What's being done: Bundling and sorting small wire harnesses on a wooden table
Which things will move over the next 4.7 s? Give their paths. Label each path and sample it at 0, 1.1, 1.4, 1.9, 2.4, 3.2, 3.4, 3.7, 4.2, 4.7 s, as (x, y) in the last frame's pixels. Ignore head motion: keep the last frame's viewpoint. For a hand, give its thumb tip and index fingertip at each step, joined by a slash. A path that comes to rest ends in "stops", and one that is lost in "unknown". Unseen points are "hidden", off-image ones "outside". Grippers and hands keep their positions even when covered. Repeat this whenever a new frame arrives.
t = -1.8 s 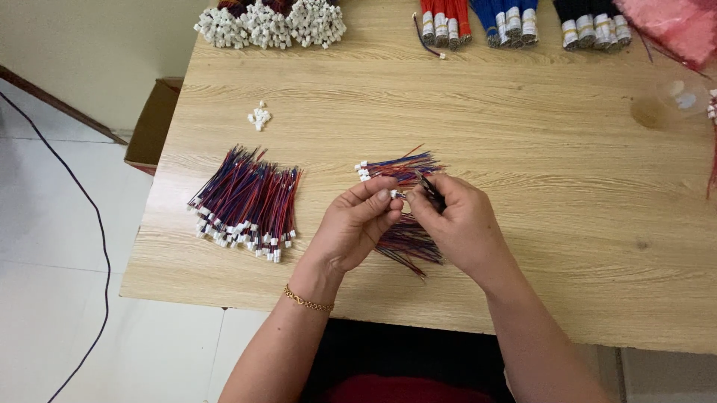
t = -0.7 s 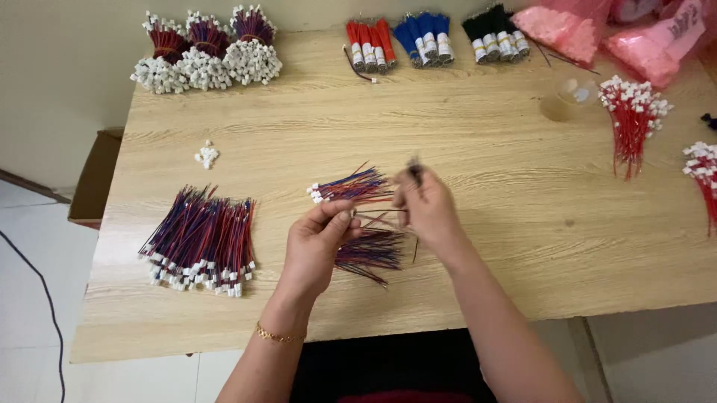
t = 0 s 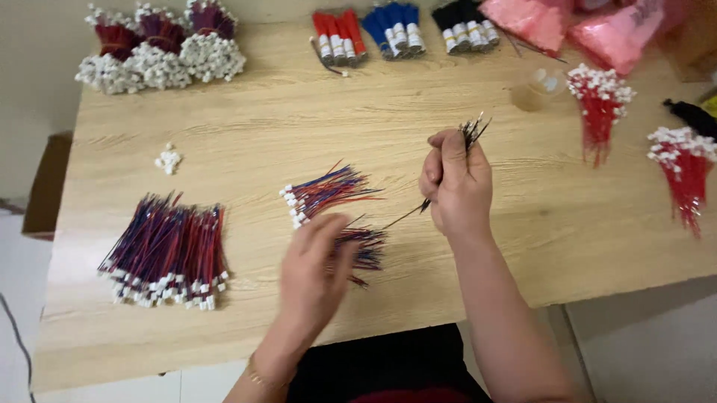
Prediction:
bunch of black wires: (453, 162) (409, 204) (408, 203) (386, 208) (367, 208) (360, 206) (355, 209) (346, 211) stops
wire harness with white connector: hidden hidden hidden hidden (326, 193) (310, 193) (322, 201) (329, 214) (333, 214) (334, 219)
left hand: (353, 242)/(347, 217) (298, 205)/(287, 189) (312, 212)/(300, 186) (295, 208)/(290, 196) (298, 204)/(295, 199) (278, 200)/(277, 186) (299, 207)/(291, 187) (309, 216)/(306, 199) (309, 217)/(311, 202) (312, 220)/(316, 208)
right hand: (457, 133)/(436, 140) (396, 184)/(389, 189) (389, 189)/(380, 195) (366, 204)/(366, 211) (342, 213)/(344, 209) (335, 215)/(338, 211) (333, 211)/(333, 206) (332, 217)/(333, 207) stops

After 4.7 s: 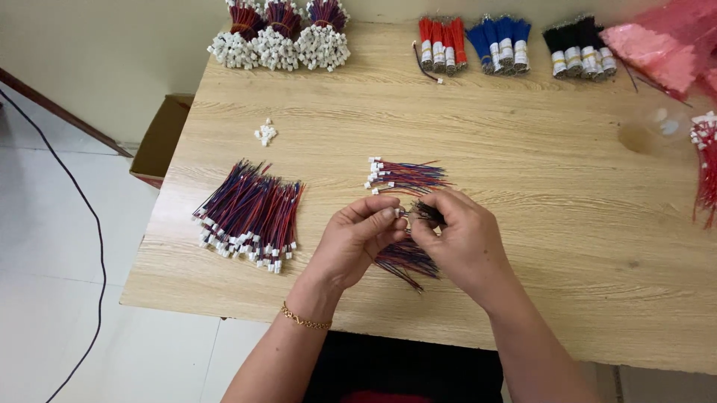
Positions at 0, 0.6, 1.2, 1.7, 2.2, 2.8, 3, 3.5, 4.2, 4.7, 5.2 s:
bunch of black wires: (431, 214) (492, 183) (433, 202) (426, 211) (429, 209) (422, 212) (418, 216) (494, 180) (439, 200) (428, 205) (431, 209)
wire harness with white connector: (418, 217) (401, 221) (397, 216) hidden hidden hidden hidden hidden hidden hidden hidden
wire harness with white connector: hidden (413, 191) (404, 190) (413, 214) (410, 215) (411, 218) (412, 222) (406, 217) (408, 217) hidden hidden
wire harness with white connector: hidden hidden hidden hidden hidden hidden hidden hidden (414, 190) (416, 214) (414, 214)
left hand: (391, 214)/(395, 204) (370, 221)/(373, 213) (376, 196)/(375, 188) (396, 213)/(397, 203) (388, 211)/(393, 202) (382, 213)/(390, 203) (391, 217)/(395, 207) (380, 206)/(377, 204) (390, 189)/(391, 189) (401, 214)/(401, 205) (393, 211)/(397, 206)
right hand: (414, 217)/(418, 211) (478, 173)/(463, 185) (420, 203)/(419, 213) (412, 213)/(408, 212) (409, 210)/(411, 207) (403, 212)/(405, 207) (403, 220)/(406, 212) (481, 179)/(468, 190) (424, 203)/(421, 201) (411, 209)/(408, 209) (411, 210)/(409, 201)

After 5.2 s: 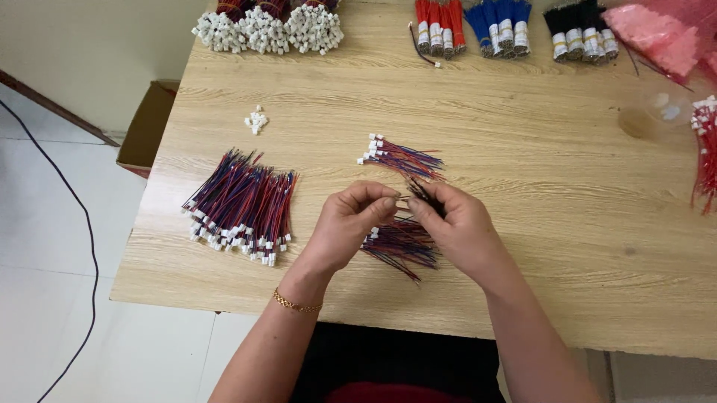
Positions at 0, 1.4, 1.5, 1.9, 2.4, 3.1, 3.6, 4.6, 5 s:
bunch of black wires: (430, 200) (422, 201) (421, 202) (421, 202) (418, 202) (416, 224) (405, 227) (405, 189) (424, 167)
wire harness with white connector: (412, 205) (412, 204) (412, 204) (411, 204) (408, 205) (404, 222) (396, 230) (389, 205) hidden
left hand: (391, 202)/(394, 197) (385, 199)/(389, 186) (384, 200)/(389, 187) (385, 199)/(389, 186) (383, 199)/(386, 188) (379, 216)/(382, 203) (378, 223)/(382, 214) (366, 172)/(361, 163) (357, 175)/(354, 162)
right hand: (409, 202)/(407, 192) (406, 204)/(410, 198) (408, 203)/(412, 197) (408, 203)/(412, 197) (400, 205)/(410, 198) (396, 224)/(403, 226) (391, 228)/(396, 226) (399, 204)/(402, 191) (418, 171)/(419, 168)

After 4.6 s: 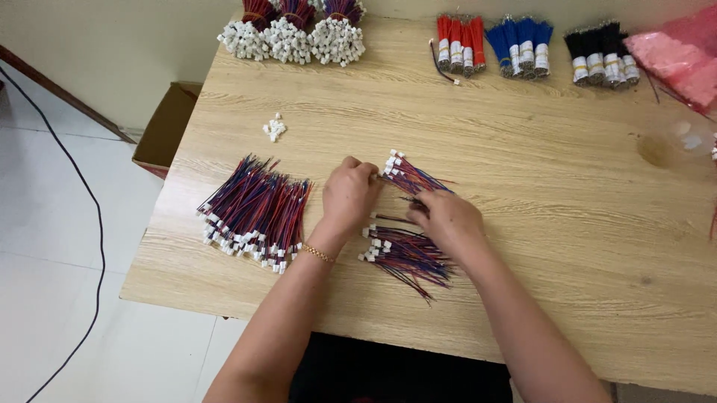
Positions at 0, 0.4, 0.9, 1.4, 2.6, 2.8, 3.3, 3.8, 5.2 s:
bunch of black wires: (418, 204) (439, 184) (434, 213) (450, 208) (436, 213) (432, 214) (431, 217) (486, 178) (617, 348)
wire harness with white connector: (403, 188) (398, 185) (425, 215) (427, 216) (428, 225) (425, 224) (424, 226) (418, 215) hidden
left hand: (379, 185)/(374, 175) (371, 188)/(369, 174) (407, 210)/(408, 202) (402, 211)/(408, 203) (403, 218)/(407, 210) (403, 218)/(408, 211) (406, 218)/(411, 212) (378, 178)/(381, 170) (589, 339)/(593, 331)
right hand: (412, 219)/(415, 206) (433, 188)/(433, 184) (420, 211)/(415, 213) (428, 211)/(433, 207) (424, 215)/(428, 218) (418, 218)/(422, 218) (416, 218)/(422, 217) (480, 176)/(466, 182) (577, 321)/(576, 321)

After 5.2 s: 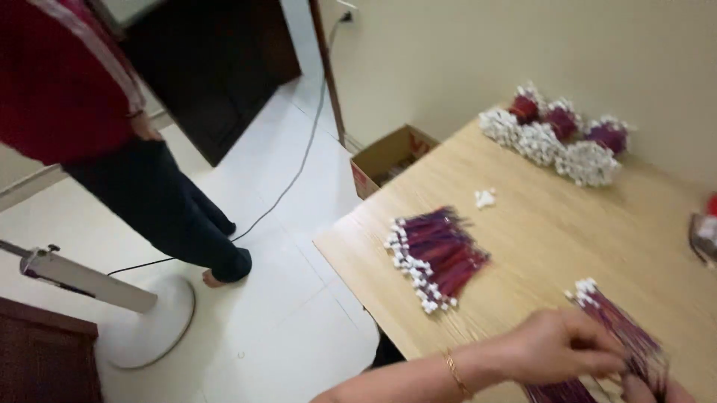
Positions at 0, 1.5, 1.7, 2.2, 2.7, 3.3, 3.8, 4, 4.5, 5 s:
bunch of black wires: (650, 378) (470, 235) (473, 235) (466, 240) (536, 212) (472, 216) (466, 227) (466, 235) (479, 234) (467, 234)
wire harness with white connector: (633, 375) (455, 238) (457, 239) (456, 244) (440, 232) (435, 232) hidden hidden hidden hidden
wire harness with white connector: hidden hidden hidden hidden hidden (437, 187) (444, 228) (449, 232) stops
left hand: (618, 366)/(623, 358) (425, 232)/(425, 214) (428, 233)/(427, 215) (434, 237)/(432, 219) (406, 231)/(411, 220) (404, 179)/(402, 173) (427, 221)/(433, 209) (431, 226)/(434, 218) (430, 225)/(435, 221) (422, 224)/(430, 220)
right hand: (605, 345)/(604, 344) (453, 238)/(456, 236) (452, 240)/(458, 239) (451, 239)/(457, 239) (519, 200)/(499, 208) (466, 216)/(460, 216) (454, 227)/(452, 224) (451, 235)/(449, 234) (459, 230)/(460, 227) (451, 236)/(453, 232)

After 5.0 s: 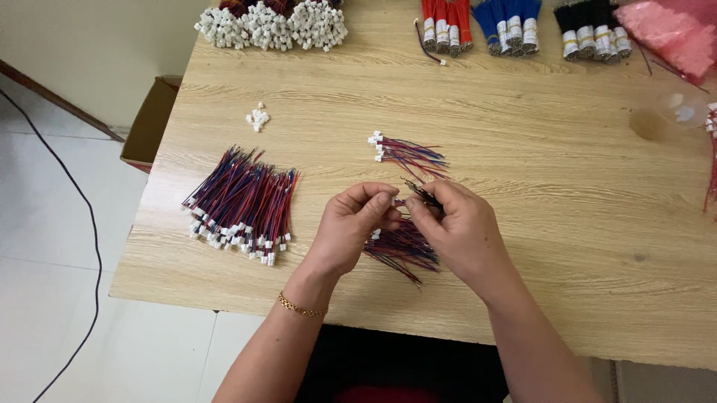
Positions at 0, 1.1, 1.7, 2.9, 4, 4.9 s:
bunch of black wires: (428, 198) (498, 162) (447, 180) (444, 193) (428, 200) (460, 158)
wire harness with white connector: hidden hidden (411, 163) (418, 196) (420, 208) (412, 194)
left hand: (387, 196)/(395, 191) (365, 182)/(365, 178) (383, 156)/(383, 147) (397, 194)/(402, 185) (399, 203)/(404, 194) (396, 152)/(395, 151)
right hand: (413, 201)/(415, 198) (481, 159)/(467, 169) (434, 175)/(430, 179) (423, 197)/(426, 195) (411, 202)/(421, 196) (459, 158)/(449, 167)

